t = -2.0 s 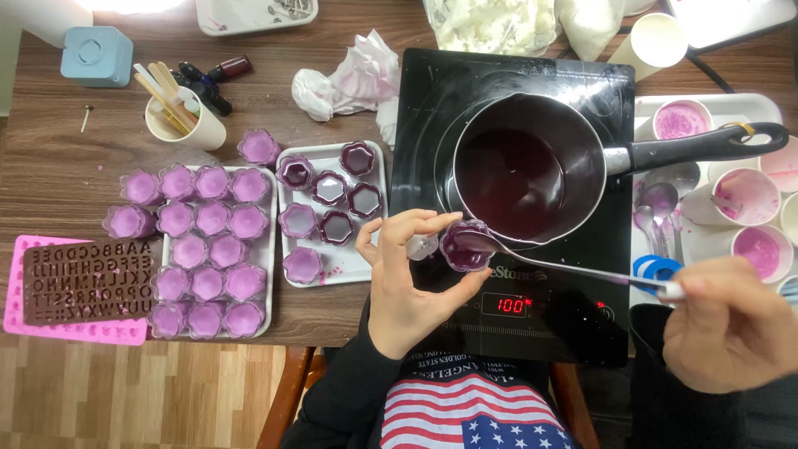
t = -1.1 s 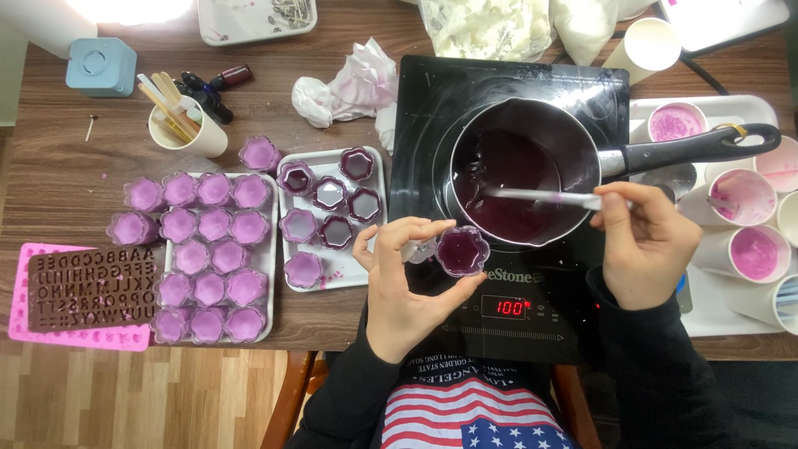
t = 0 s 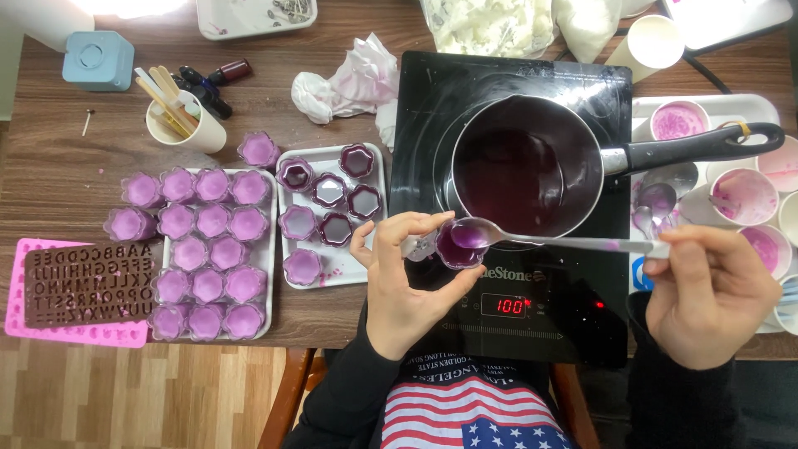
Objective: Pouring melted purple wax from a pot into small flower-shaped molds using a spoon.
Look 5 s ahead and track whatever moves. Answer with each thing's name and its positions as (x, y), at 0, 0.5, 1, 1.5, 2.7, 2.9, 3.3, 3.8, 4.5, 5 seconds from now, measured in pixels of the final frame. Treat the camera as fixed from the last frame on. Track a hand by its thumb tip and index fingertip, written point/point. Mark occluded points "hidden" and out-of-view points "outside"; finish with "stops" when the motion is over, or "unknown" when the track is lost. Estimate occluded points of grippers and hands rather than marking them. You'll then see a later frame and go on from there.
long metal spoon: (559, 242) (570, 230) (544, 181) (541, 187) (578, 215) (577, 169) (545, 177) (543, 190) (554, 246) (581, 207)
right hand: (685, 240)/(668, 240) (706, 238)/(694, 243) (623, 186)/(618, 187) (642, 193)/(630, 194) (708, 226)/(690, 232) (686, 185)/(676, 184) (626, 185)/(617, 187) (646, 190)/(632, 193) (675, 241)/(664, 240) (710, 212)/(691, 218)

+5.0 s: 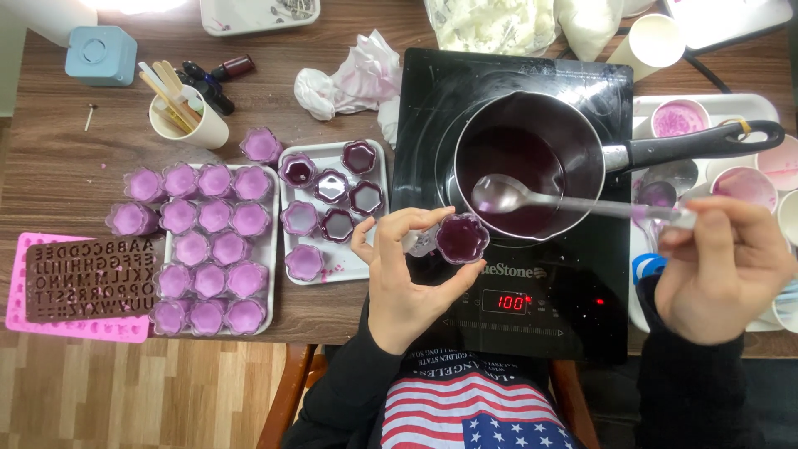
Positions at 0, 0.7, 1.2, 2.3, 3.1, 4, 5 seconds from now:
long metal spoon: (582, 205) (539, 190) (555, 182) (575, 232) (540, 194) (574, 205) (590, 166)
right hand: (712, 210)/(693, 216) (614, 186)/(606, 186) (660, 185)/(646, 189) (716, 244)/(703, 246) (616, 186)/(608, 188) (701, 202)/(681, 209) (712, 177)/(707, 177)

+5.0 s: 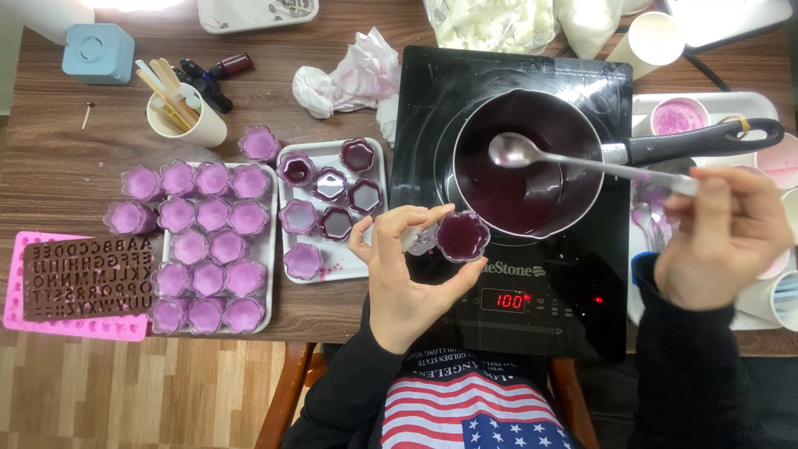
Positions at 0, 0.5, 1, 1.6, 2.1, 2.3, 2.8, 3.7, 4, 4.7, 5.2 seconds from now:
long metal spoon: (591, 166) (542, 188) (550, 181) (558, 229) (574, 228) (589, 170) (542, 177) (570, 196) (557, 234) (581, 161) (542, 193)
right hand: (714, 176)/(708, 176) (616, 180)/(608, 183) (652, 179)/(639, 185) (682, 217)/(669, 218) (721, 230)/(709, 235) (707, 182)/(696, 187) (621, 174)/(613, 177) (691, 189)/(672, 193) (685, 224)/(671, 228) (692, 167)/(680, 174) (618, 181)/(610, 184)

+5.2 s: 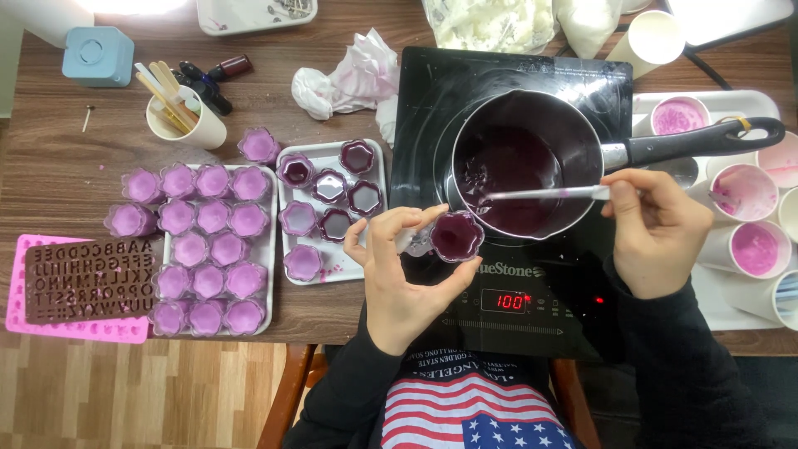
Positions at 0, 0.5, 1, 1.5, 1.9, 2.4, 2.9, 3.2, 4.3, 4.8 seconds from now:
long metal spoon: (540, 193) (552, 180) (560, 211) (560, 257) (583, 168) (554, 158) (539, 181) (550, 173) (565, 255) (575, 160)
right hand: (615, 182)/(607, 184) (654, 174)/(641, 180) (682, 196)/(664, 198) (698, 274)/(698, 275) (705, 187)/(692, 186) (639, 166)/(629, 169) (632, 170)/(618, 175) (654, 167)/(640, 172) (710, 269)/(707, 271) (688, 155)/(675, 160)

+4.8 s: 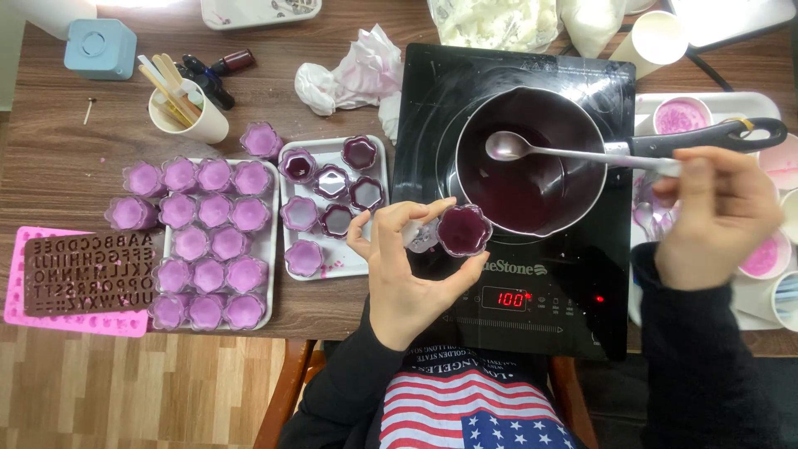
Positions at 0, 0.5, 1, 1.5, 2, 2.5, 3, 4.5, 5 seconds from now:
long metal spoon: (581, 156) (540, 183) (556, 173) (567, 211) (578, 239) (573, 157) (545, 188) (589, 228) (578, 159)
left hand: (483, 260)/(427, 207) (482, 258)/(425, 209) (482, 257)/(426, 207) (482, 257)/(426, 207) (482, 257)/(426, 206) (483, 260)/(425, 209) (483, 260)/(425, 209) (482, 255)/(424, 206) (471, 258)/(410, 212)
right hand: (696, 152)/(682, 157) (615, 173)/(606, 175) (662, 166)/(647, 172) (695, 196)/(678, 201) (744, 249)/(726, 248) (661, 166)/(655, 166) (628, 174)/(618, 179) (748, 244)/(732, 244) (638, 180)/(636, 177)

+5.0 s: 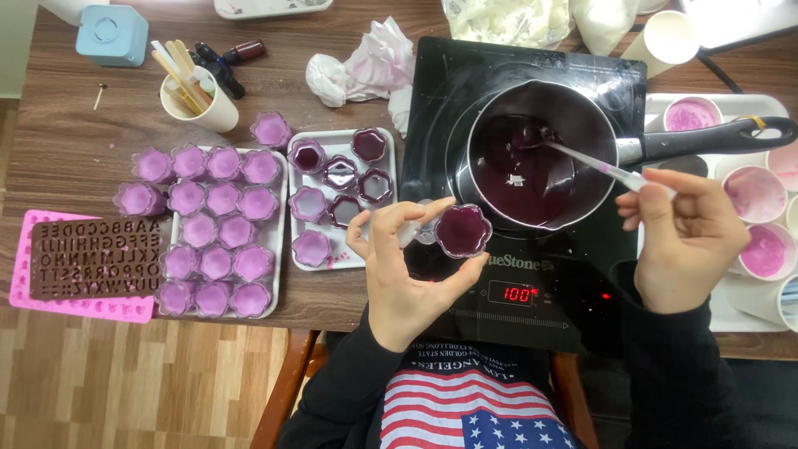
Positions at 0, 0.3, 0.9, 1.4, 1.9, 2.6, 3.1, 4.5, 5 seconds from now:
long metal spoon: (591, 162) (581, 171) (620, 154) stops
flower-shaped mold with dark purple wax: (463, 231) (442, 234) (406, 239) (379, 234) (378, 229) (384, 229) (382, 230) (401, 222) (401, 222)
empty clear flower-shaped mold: (425, 224) (425, 224) (425, 224) (425, 224) (425, 224) (425, 224) (425, 224) (523, 208) (560, 192)
left hand: (482, 258)/(423, 210) (465, 262)/(405, 214) (436, 262)/(374, 223) (413, 248)/(358, 220) (412, 244)/(372, 211) (397, 254)/(373, 215) (403, 247)/(373, 216) (522, 249)/(507, 185) (549, 236)/(521, 181)
right hand: (649, 185)/(648, 182) (614, 205)/(631, 195) (480, 256)/(491, 195) (388, 257)/(387, 189) (386, 247)/(376, 186) (391, 247)/(386, 188) (391, 251)/(392, 198) (523, 248)/(537, 172) (657, 186)/(698, 150)

